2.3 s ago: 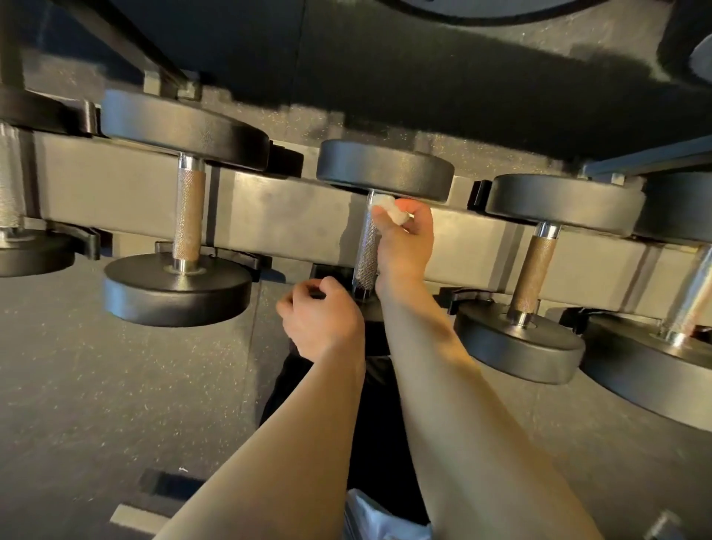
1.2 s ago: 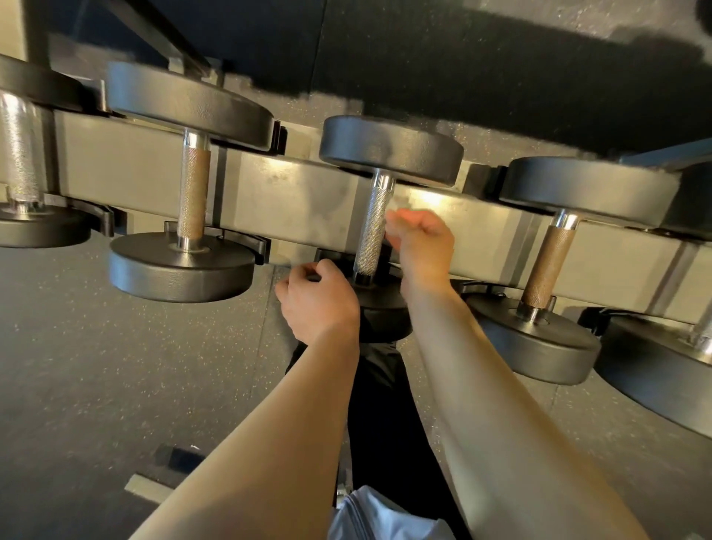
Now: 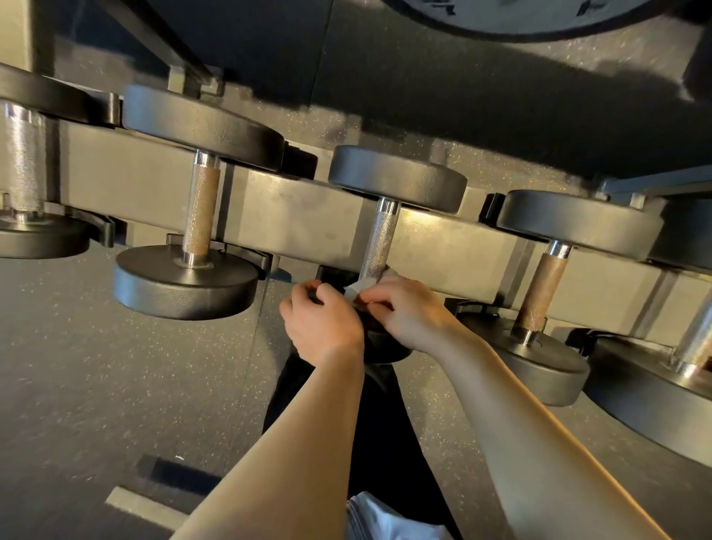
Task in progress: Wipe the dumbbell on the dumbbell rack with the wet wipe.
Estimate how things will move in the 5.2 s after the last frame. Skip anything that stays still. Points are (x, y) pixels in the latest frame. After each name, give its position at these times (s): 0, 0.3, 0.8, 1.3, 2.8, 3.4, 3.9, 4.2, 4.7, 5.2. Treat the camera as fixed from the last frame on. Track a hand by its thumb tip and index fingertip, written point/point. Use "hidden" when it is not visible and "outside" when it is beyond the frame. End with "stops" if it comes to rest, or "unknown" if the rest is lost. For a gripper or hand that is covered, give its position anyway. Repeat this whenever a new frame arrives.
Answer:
white wet wipe: (365, 286) (390, 282) (370, 290) (353, 288) (385, 297) (379, 303) (384, 272) (387, 250) (394, 209) (387, 246)
left hand: (311, 293)/(315, 285) (307, 296)/(311, 282) (306, 298)/(312, 282) (306, 298)/(309, 282) (308, 295)/(307, 277) (313, 294)/(306, 275) (321, 300)/(308, 270) (341, 304)/(321, 282) (352, 329)/(299, 305) (384, 326)/(297, 301)
right hand: (366, 300)/(351, 299) (388, 307)/(373, 305) (384, 309)/(354, 304) (376, 307)/(353, 311) (393, 296)/(377, 293) (382, 299)/(376, 307) (347, 282)/(343, 280) (356, 296)/(350, 296) (376, 216)/(386, 216) (365, 257)/(379, 264)

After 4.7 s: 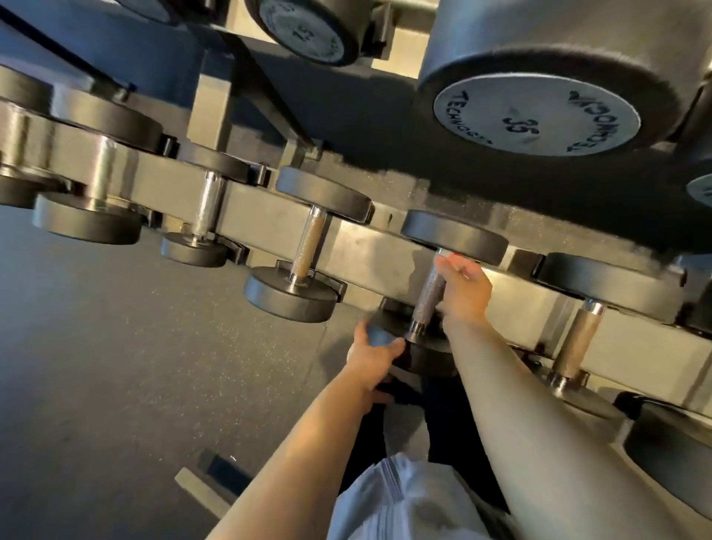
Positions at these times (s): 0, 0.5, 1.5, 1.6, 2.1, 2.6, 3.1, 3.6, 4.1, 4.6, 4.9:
white wet wipe: (446, 256) (439, 285) (425, 314) (434, 300) (450, 270) (441, 260) (449, 261) (432, 255) (444, 261) (452, 267) (438, 304)
left hand: (406, 342)/(366, 320) (430, 345)/(365, 317) (434, 347)/(370, 314) (434, 347)/(369, 314) (433, 346)/(367, 317) (433, 345)/(366, 316) (432, 347)/(364, 320) (438, 338)/(360, 315) (431, 336)/(366, 318) (438, 342)/(366, 314) (431, 343)/(366, 319)
right hand: (432, 260)/(440, 261) (420, 291)/(431, 297) (411, 323)/(418, 321) (428, 296)/(432, 297) (446, 264)/(445, 258) (436, 256)/(451, 260) (445, 270)/(451, 261) (444, 269)/(434, 250) (445, 273)/(435, 266) (448, 276)/(433, 279) (438, 307)/(429, 311)

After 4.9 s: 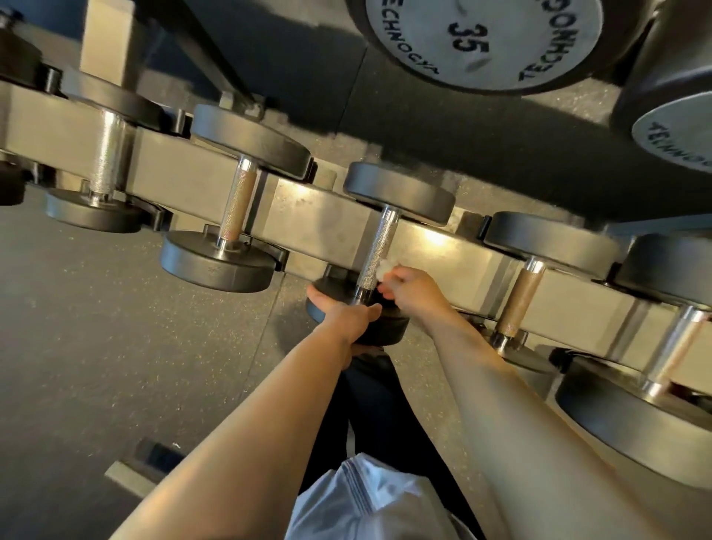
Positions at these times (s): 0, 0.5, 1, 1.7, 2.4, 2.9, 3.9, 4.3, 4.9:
white wet wipe: (386, 269) (315, 260) (233, 231) (260, 176) (248, 197) (227, 227) (272, 195) (248, 167) (251, 165)
left hand: (378, 311)/(309, 288) (269, 321)/(257, 314) (157, 273)/(162, 273) (199, 233)/(197, 242) (190, 233)/(192, 240) (186, 227)/(186, 241) (183, 227)/(179, 241) stops
right hand: (386, 272)/(376, 278) (320, 255)/(318, 256) (237, 245)/(229, 236) (249, 171)/(253, 174) (240, 200)/(243, 204) (216, 241)/(229, 240) (261, 174)/(274, 177) (243, 170)/(247, 168) (235, 152)/(257, 167)

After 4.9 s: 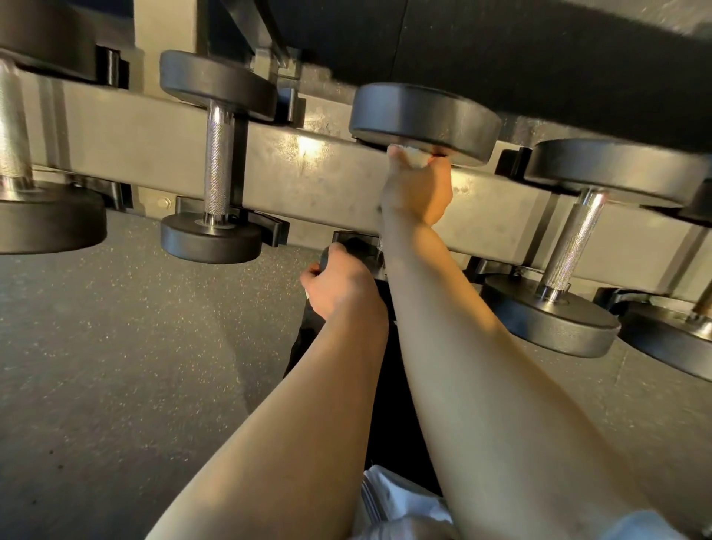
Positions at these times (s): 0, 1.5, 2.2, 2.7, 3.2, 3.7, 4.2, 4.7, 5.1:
white wet wipe: (414, 156) (401, 173) (406, 168) (396, 181) (383, 240) (412, 251) (402, 255) (387, 244) (399, 225)
right hand: (399, 142)/(415, 156) (419, 169)/(388, 155) (414, 176)/(417, 157) (413, 199)/(388, 171) (396, 244)/(372, 251) (425, 263)/(395, 262) (417, 267)/(392, 269) (403, 252)/(358, 242) (402, 245)/(370, 220)

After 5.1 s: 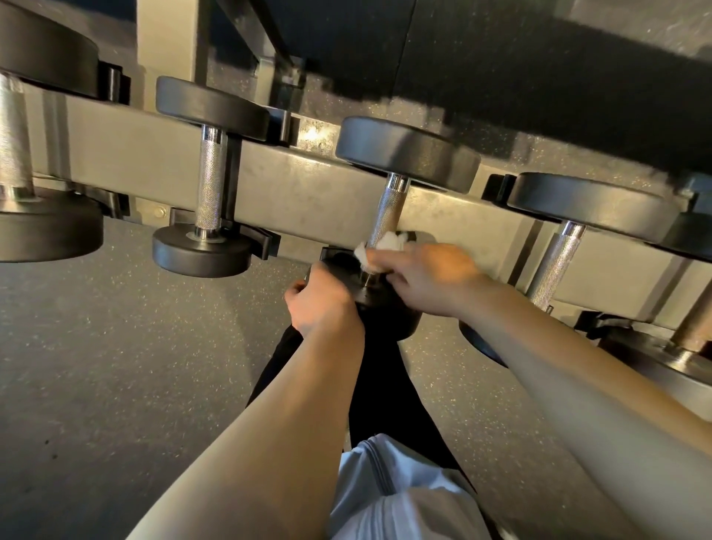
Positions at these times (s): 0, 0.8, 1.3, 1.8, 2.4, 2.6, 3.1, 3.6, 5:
white wet wipe: (380, 249) (368, 250) (401, 257) (421, 242) (405, 222) (388, 219) (371, 238) (402, 213) (406, 234)
right hand: (383, 269)/(353, 243) (366, 267)/(368, 280) (434, 258)/(444, 272) (456, 233)/(454, 222) (391, 254)/(394, 208) (386, 212)/(382, 193) (369, 211)/(364, 230) (402, 244)/(390, 190) (396, 273)/(382, 245)

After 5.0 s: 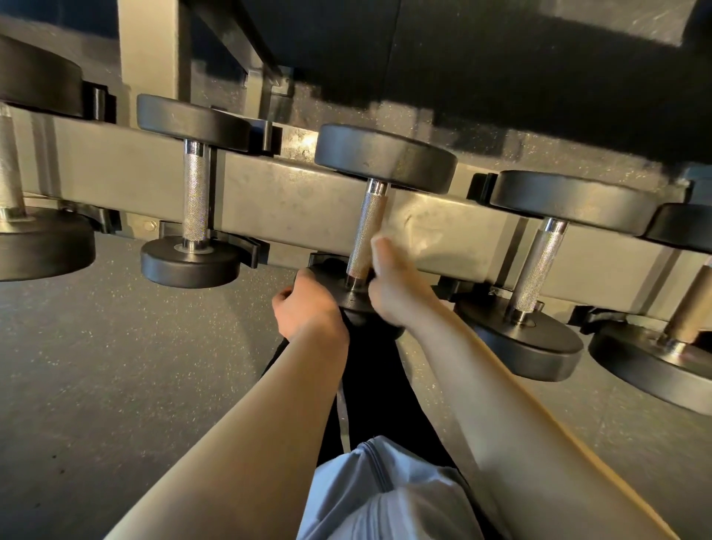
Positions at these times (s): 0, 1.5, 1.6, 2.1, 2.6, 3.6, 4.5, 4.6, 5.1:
white wet wipe: (389, 236) (344, 259) (344, 260) (399, 227) (349, 233) (307, 296) outside outside outside
left hand: (308, 280)/(304, 285) (306, 274)/(299, 283) (306, 275)/(299, 283) (305, 278)/(299, 286) (307, 275)/(300, 286) (263, 259)/(253, 256) outside outside outside
right hand: (380, 276)/(366, 248) (364, 272)/(342, 251) (369, 280)/(347, 263) (402, 229)/(403, 207) (362, 273)/(363, 281) (326, 303)/(289, 276) outside outside outside

